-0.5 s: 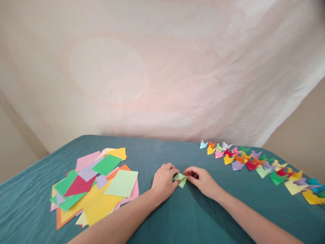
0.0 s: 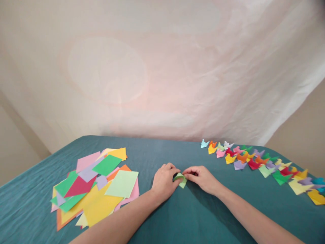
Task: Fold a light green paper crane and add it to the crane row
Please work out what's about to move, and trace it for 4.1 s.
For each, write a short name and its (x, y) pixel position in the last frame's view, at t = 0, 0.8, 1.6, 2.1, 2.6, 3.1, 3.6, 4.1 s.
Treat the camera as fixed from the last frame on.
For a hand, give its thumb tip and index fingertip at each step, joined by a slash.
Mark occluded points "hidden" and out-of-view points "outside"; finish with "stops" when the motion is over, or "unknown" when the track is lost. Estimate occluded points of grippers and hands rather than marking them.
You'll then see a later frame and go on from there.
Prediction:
left hand: (182, 178)/(182, 174) (177, 176)/(182, 174) (177, 172)/(182, 168) (178, 172)/(182, 167) (179, 175)/(184, 172) (181, 179)/(184, 173) (184, 177)/(185, 172) (183, 176)/(187, 175)

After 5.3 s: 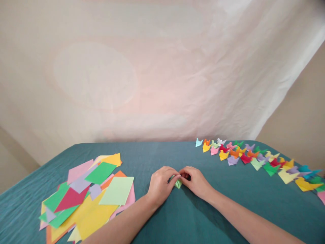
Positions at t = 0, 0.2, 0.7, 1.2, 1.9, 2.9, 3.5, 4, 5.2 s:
left hand: (179, 176)/(181, 177) (181, 179)/(182, 176) (180, 178)/(181, 177) (179, 179)/(182, 179) (177, 182)/(182, 180) (181, 190)/(183, 178) (177, 193)/(183, 178) (179, 199)/(182, 179) (179, 187)/(182, 171)
right hand: (179, 177)/(179, 178) (180, 178)/(178, 178) (180, 177)/(179, 178) (182, 177)/(179, 178) (185, 177)/(182, 179) (187, 179)/(181, 181) (188, 181)/(181, 183) (189, 184)/(180, 187) (181, 179)/(178, 180)

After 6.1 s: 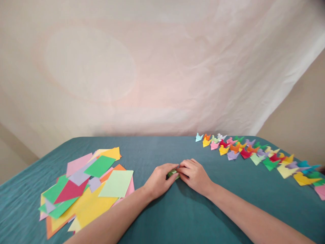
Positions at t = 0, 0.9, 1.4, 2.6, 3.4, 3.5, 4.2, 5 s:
left hand: (177, 174)/(181, 167) (178, 174)/(182, 173) (176, 174)/(181, 174) (175, 175)/(179, 174) stops

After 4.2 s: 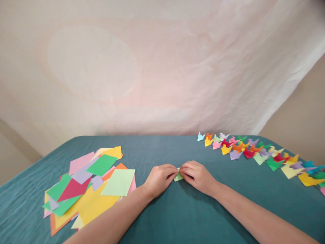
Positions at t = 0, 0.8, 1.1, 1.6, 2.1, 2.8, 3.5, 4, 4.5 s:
right hand: (182, 174)/(179, 175) (181, 173)/(181, 174) (182, 172)/(181, 175) (182, 172)/(181, 175) (182, 170)/(182, 174) (188, 170)/(182, 170) (187, 173)/(180, 173) (184, 175)/(181, 176) (182, 181)/(179, 184)

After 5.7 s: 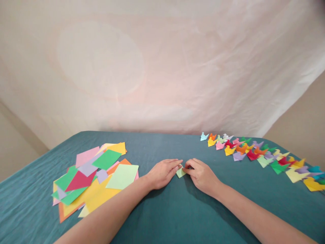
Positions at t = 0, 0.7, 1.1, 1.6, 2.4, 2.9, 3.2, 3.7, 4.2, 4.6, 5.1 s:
right hand: (188, 170)/(182, 174) (186, 174)/(178, 173) (185, 174)/(179, 172) (187, 170)/(182, 170) (185, 169)/(180, 168) (182, 169)/(181, 168) stops

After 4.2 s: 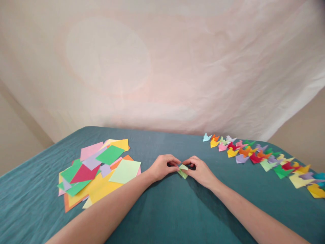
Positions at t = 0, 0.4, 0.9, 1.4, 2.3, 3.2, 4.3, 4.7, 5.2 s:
left hand: (181, 170)/(182, 165) (182, 171)/(184, 167) (182, 168)/(184, 165) (183, 171)/(185, 166) (183, 174)/(188, 166) (183, 173)/(187, 166) (186, 171)/(187, 166) (187, 170)/(186, 166) (188, 168)/(186, 165)

